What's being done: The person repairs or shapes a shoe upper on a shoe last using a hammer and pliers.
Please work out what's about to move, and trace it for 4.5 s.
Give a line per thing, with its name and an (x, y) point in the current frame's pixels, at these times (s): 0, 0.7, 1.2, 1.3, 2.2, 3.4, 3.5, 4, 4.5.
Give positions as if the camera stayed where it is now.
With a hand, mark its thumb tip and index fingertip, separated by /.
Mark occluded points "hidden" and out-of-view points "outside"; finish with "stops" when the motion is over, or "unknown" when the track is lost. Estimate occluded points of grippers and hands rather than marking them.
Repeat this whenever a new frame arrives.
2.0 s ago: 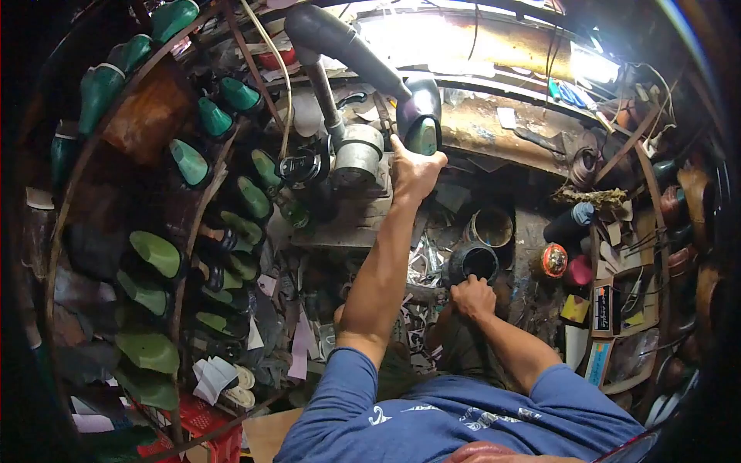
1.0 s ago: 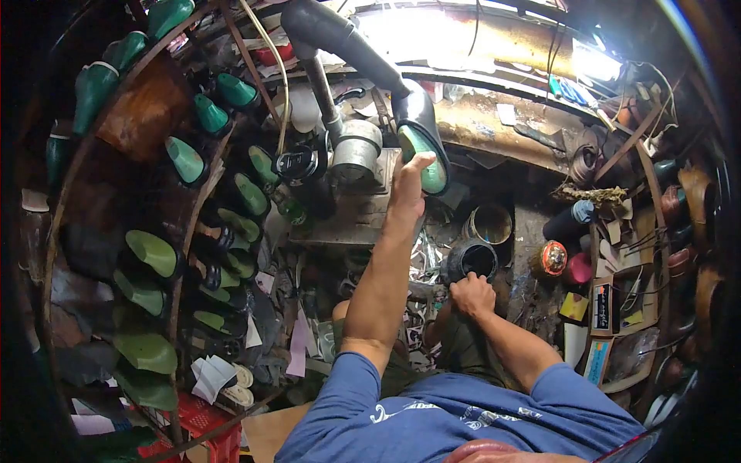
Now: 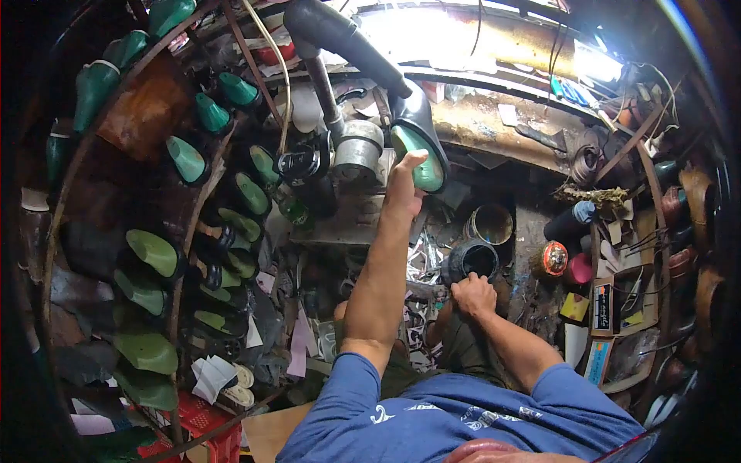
black leather shoe on green last: (418, 135) (415, 135) (414, 129) (415, 128) (419, 130) (416, 125) (416, 124) (424, 113) (423, 120)
left hand: (422, 152)/(424, 148) (428, 158)/(425, 149) (433, 161)/(403, 144) (430, 159)/(404, 143) (427, 146)/(427, 141) (440, 149)/(411, 137) (435, 148)/(412, 138) (445, 150)/(397, 131) (442, 156)/(397, 139)

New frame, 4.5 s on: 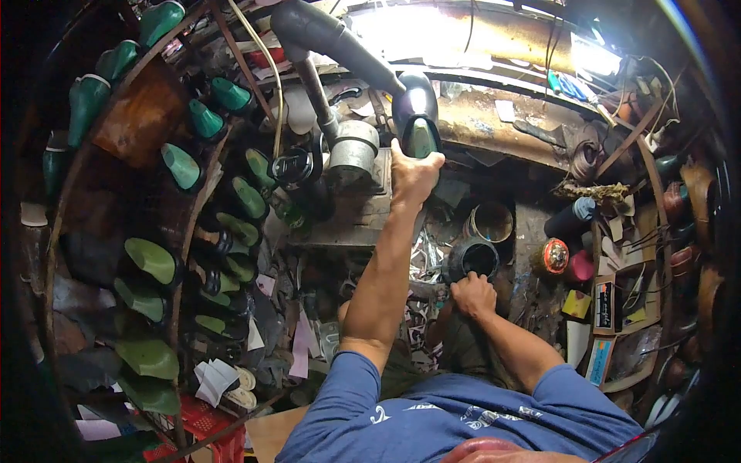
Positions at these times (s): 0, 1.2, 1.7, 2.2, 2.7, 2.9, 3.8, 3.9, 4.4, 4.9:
black leather shoe on green last: (417, 119) (437, 237) (441, 342) (442, 343) (432, 358) (432, 358) (432, 358) (432, 358) (432, 358) (444, 351)
cobbler's hammer: hidden hidden hidden (518, 356) (640, 311) (668, 371) (655, 368) (653, 368) (643, 366) (506, 317)
left hand: (438, 156)/(391, 139) (419, 281)/(414, 238) (414, 368)/(415, 326) (414, 371)/(417, 330) (366, 354)/(357, 307) outside/(117, 452) unknown
right hand: (455, 285)/(471, 277) (446, 290)/(453, 284) (513, 363)/(523, 357) (509, 365)/(519, 359) (638, 319)/(626, 305) unknown

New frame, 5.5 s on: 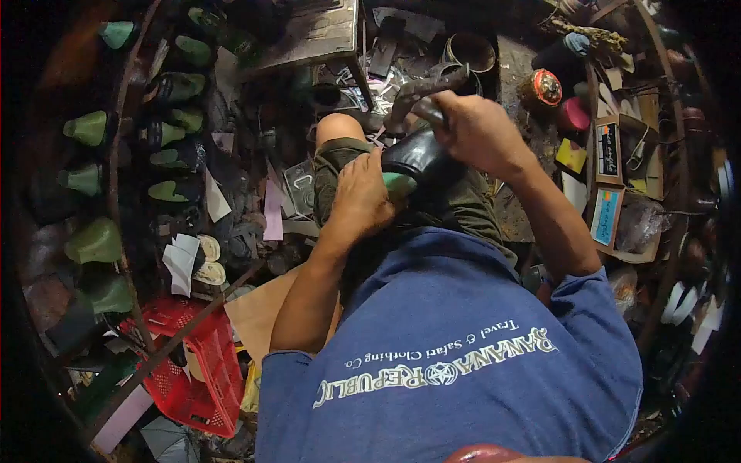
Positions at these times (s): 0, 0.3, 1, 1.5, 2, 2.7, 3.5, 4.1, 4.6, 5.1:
cobbler's hammer: (426, 98) (426, 97) (456, 129) (486, 109) (471, 113) (443, 147) (480, 144) (493, 139) (460, 144) (432, 118)
left hand: (395, 198)/(377, 147) (400, 199)/(377, 147) (396, 192)/(383, 142) (403, 191)/(398, 144) (411, 189)/(407, 147) (402, 182)/(408, 160) (413, 167)/(412, 174) (416, 185)/(408, 159) (420, 204)/(380, 159) (424, 206)/(380, 162)
right hand: (442, 124)/(438, 110) (446, 125)/(441, 112) (463, 155)/(464, 133) (479, 143)/(479, 124) (465, 149)/(469, 133) (445, 161)/(448, 149) (463, 172)/(463, 158) (475, 155)/(478, 149) (466, 166)/(464, 149) (446, 141)/(445, 131)

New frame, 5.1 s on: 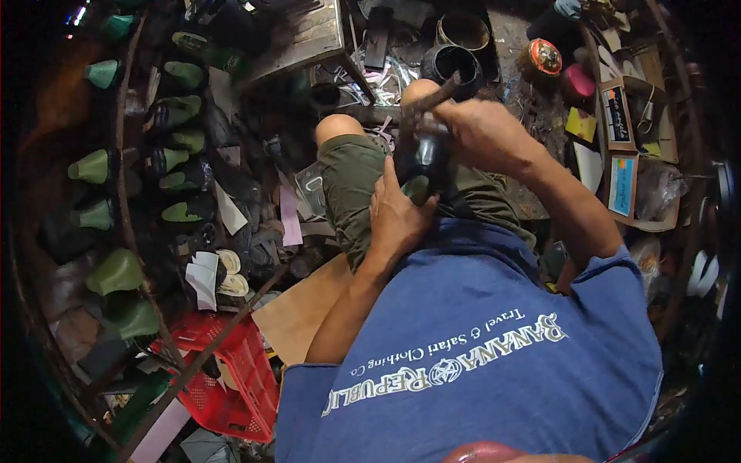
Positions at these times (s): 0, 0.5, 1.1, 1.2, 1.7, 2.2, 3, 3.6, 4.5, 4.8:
black leather shoe on green last: (421, 162) (426, 154) (419, 151) (417, 150) (415, 153) (413, 149) (409, 144) (400, 137) (387, 129) (383, 128)
cobbler's hammer: (428, 105) (466, 98) (459, 92) (481, 79) (415, 95) (436, 71) (432, 95) (433, 88) (438, 91) (445, 81)
left hand: (434, 196)/(384, 156) (434, 195)/(389, 153) (418, 188)/(383, 141) (404, 192)/(377, 134) (398, 196)/(380, 137) (397, 188)/(385, 139) (391, 133)/(376, 141) (370, 108)/(359, 128) (357, 94)/(353, 113) (356, 91)/(352, 111)
right hand: (446, 127)/(443, 118) (486, 124)/(474, 98) (473, 116)/(461, 96) (474, 108)/(471, 88) (440, 93)/(433, 87) (447, 92)/(439, 78) (458, 99)/(455, 90) (463, 98)/(457, 88) (454, 109)/(453, 96) (456, 96)/(453, 83)

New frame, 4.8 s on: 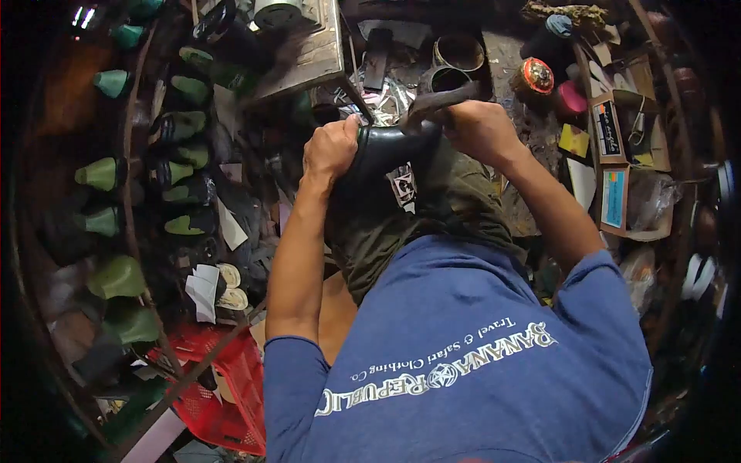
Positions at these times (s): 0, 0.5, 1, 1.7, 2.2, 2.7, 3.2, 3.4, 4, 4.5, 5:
black leather shoe on green last: (380, 149) (383, 144) (377, 148) (413, 166) (397, 137) (404, 126) outside outside outside outside outside
cobbler's hammer: (439, 104) (485, 75) (439, 100) (521, 180) hidden hidden hidden hidden hidden hidden hidden
left hand: (354, 114)/(350, 133) (351, 114)/(347, 131) (355, 112)/(349, 131) (399, 210)/(382, 153) (416, 187)/(363, 148) (430, 187)/(380, 144) (384, 30)/(334, 14) outside outside outside outside
right hand: (449, 118)/(446, 106) (475, 97)/(480, 81) (458, 116)/(460, 105) (521, 188)/(525, 175) (498, 147)/(509, 134) (418, 77)/(409, 89) (419, 117)/(439, 102) stops

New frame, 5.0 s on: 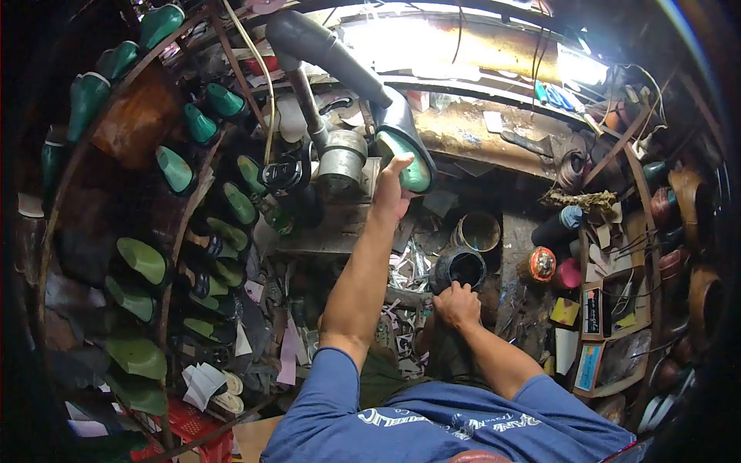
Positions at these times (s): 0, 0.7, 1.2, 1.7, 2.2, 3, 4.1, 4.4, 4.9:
left hand: (407, 155)/(410, 152) (408, 153)/(410, 151) (407, 150)/(409, 147) (410, 160)/(412, 157) (406, 143)/(413, 139) (412, 156)/(412, 152) (424, 164)/(371, 142) (423, 164)/(371, 147) (421, 168)/(389, 153)

